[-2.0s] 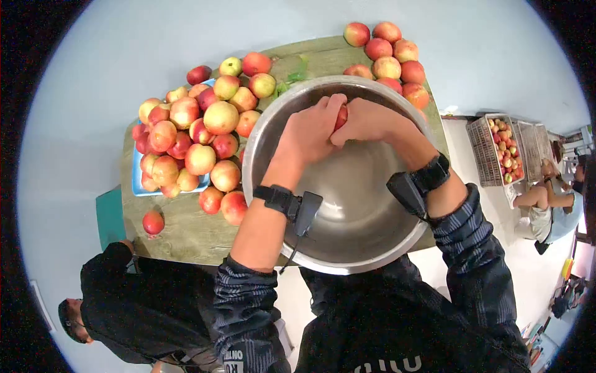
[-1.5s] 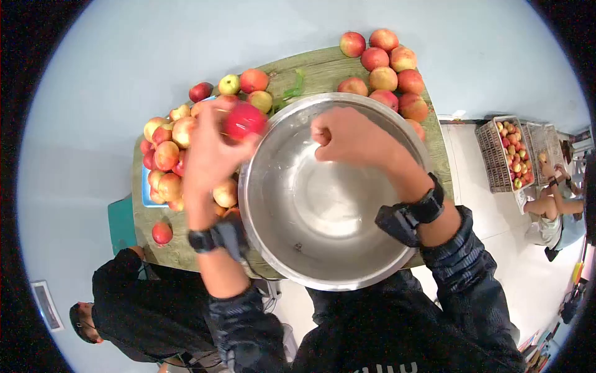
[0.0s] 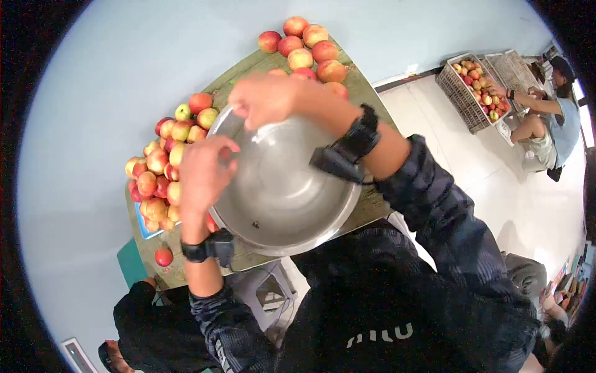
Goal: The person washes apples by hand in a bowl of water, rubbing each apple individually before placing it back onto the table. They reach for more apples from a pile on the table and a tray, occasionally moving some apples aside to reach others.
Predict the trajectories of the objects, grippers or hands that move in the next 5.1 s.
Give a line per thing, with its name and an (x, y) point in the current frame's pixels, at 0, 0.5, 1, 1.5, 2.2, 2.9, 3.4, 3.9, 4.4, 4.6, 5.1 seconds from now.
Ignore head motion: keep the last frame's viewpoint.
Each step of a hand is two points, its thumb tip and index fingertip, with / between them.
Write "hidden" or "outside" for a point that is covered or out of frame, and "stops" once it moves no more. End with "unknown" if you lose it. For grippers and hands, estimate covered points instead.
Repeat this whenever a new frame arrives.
red and yellow apple: (335, 92) (335, 90) (334, 79) (254, 139) (263, 144) (270, 148) (255, 141) (267, 135) (262, 132) (264, 133) (268, 134)
left hand: (230, 166)/(235, 145) (275, 156)/(275, 145) (275, 142)/(267, 118) (261, 148)/(250, 133) (271, 141)/(265, 146) (259, 132)/(257, 140) (235, 128)/(252, 137) (250, 130)/(255, 132) (241, 132)/(241, 135) (248, 135)/(246, 135) (256, 142)/(255, 141)
right hand: (257, 125)/(253, 115) (332, 98)/(329, 85) (323, 80)/(332, 82) (268, 127)/(276, 116) (463, 247)/(430, 225) (274, 102)/(267, 99) (259, 160)/(254, 131) (281, 151)/(274, 125) (275, 146)/(264, 121) (277, 147)/(267, 123) (281, 149)/(276, 127)

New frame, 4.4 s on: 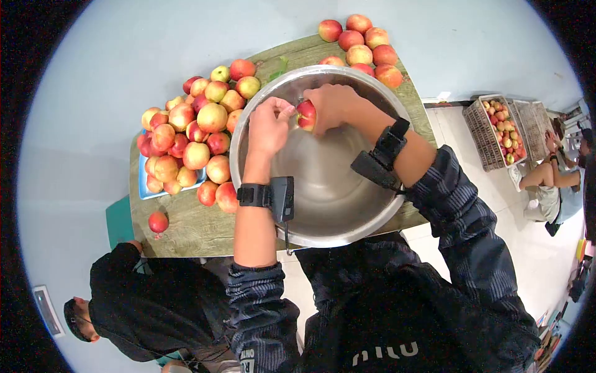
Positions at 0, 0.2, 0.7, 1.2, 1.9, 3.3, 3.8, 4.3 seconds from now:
red and yellow apple: (308, 115) (309, 116) (313, 118) (314, 115) (312, 118) (301, 133) (302, 122) (293, 126)
left hand: (289, 107)/(287, 111) (296, 113)/(293, 112) (301, 122)/(300, 121) (275, 88)/(271, 88) (270, 62)/(269, 57) (306, 135)/(301, 118) (312, 126)/(302, 121) (300, 113)/(291, 112)
right hand: (323, 132)/(315, 104) (324, 133)/(318, 106) (328, 137)/(326, 113) (328, 136)/(322, 115) (326, 141)/(325, 121) (327, 123)/(335, 124) (326, 116)/(332, 118) (309, 62)/(304, 104)

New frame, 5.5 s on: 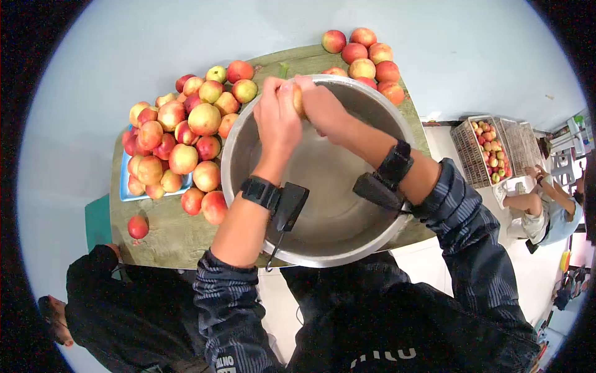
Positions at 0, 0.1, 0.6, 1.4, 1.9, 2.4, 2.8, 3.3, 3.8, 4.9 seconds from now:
red and yellow apple: (296, 99) (297, 98) (294, 96) (298, 95) (278, 97) (298, 95) hidden hidden hidden (294, 98)
left hand: (288, 83)/(288, 88) (291, 83)/(294, 88) (288, 82)/(291, 87) (295, 79)/(293, 89) (274, 77)/(269, 90) (311, 88)/(295, 89) (310, 86)/(299, 89) (315, 90)/(304, 91) (287, 81)/(285, 94) (289, 80)/(288, 81)
right hand: (296, 89)/(294, 92) (304, 84)/(296, 102) (294, 89)/(291, 78) (298, 95)/(293, 103) (301, 94)/(301, 82) (297, 77)/(282, 85) (307, 77)/(291, 87) (307, 77)/(290, 90) (290, 87)/(287, 91) (293, 89)/(285, 83)

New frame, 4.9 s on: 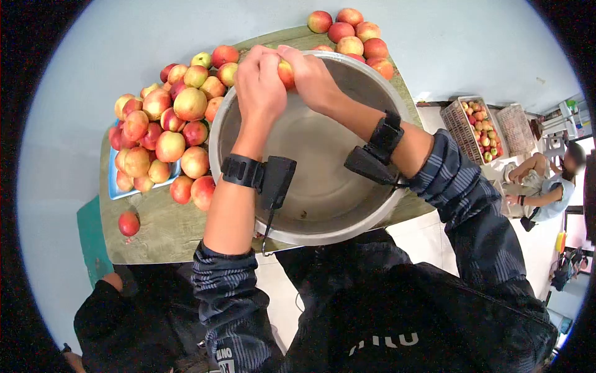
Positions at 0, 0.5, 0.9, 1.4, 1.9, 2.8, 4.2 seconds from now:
red and yellow apple: (282, 74) (281, 63) (256, 67) (283, 73) (293, 85) (285, 64) (290, 70)
left hand: (276, 54)/(275, 57) (286, 51)/(278, 52) (254, 52)/(246, 58) (293, 64)/(284, 61) (291, 68)/(291, 64) (285, 49)/(280, 55) (282, 52)/(275, 59)
right hand: (280, 64)/(272, 60) (290, 45)/(277, 67) (285, 87)/(282, 62) (288, 46)/(266, 67) (289, 37)/(287, 80) (284, 52)/(275, 59) (291, 46)/(274, 62)

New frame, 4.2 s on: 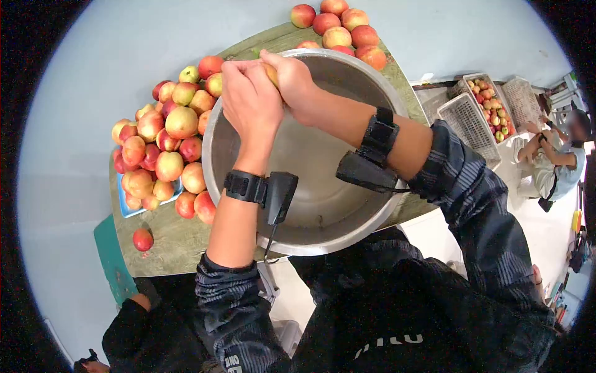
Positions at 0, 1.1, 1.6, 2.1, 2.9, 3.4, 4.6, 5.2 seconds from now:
red and yellow apple: (268, 76) (256, 75) (226, 77) (273, 83) (272, 81) (249, 76) (265, 77) (276, 79)
left hand: (255, 60)/(251, 68) (251, 60)/(251, 63) (214, 65)/(216, 68) (281, 73)/(272, 69) (258, 62)/(256, 65) (224, 65)/(241, 72) (272, 67)/(253, 74) (288, 70)/(270, 66)
right hand: (266, 51)/(251, 70) (257, 73)/(256, 60) (277, 104)/(287, 104) (260, 56)/(245, 73) (253, 58)/(251, 80) (238, 83)/(253, 65) (270, 55)/(260, 75) (268, 54)/(256, 70)

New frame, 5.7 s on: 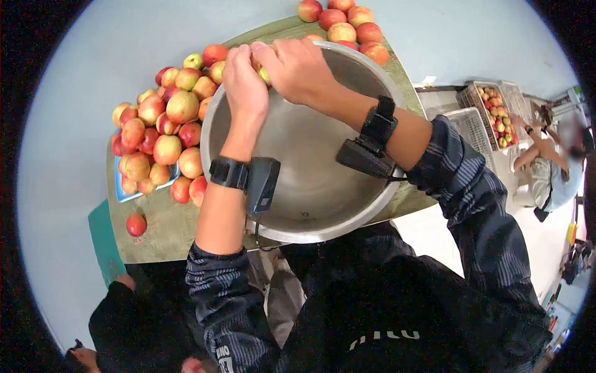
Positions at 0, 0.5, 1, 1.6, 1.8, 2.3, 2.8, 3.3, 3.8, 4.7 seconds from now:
red and yellow apple: (262, 70) (262, 55) (268, 59) (265, 64) (266, 56) (272, 58) (260, 56) (235, 58) (248, 69) (267, 61)
left hand: (246, 48)/(255, 58) (269, 45)/(257, 45) (244, 43)/(264, 52) (242, 48)/(260, 66) (270, 47)/(253, 60) (260, 45)/(258, 55) (238, 46)/(254, 55) (218, 48)/(226, 47) (252, 56)/(247, 56) (251, 50)/(254, 60)
right hand: (259, 64)/(261, 54) (267, 37)/(272, 58) (252, 52)/(273, 46) (253, 71)/(262, 50) (271, 32)/(269, 52) (270, 43)/(269, 51) (246, 62)/(247, 50) (261, 45)/(266, 68) (269, 48)/(262, 75) (255, 64)/(258, 58)

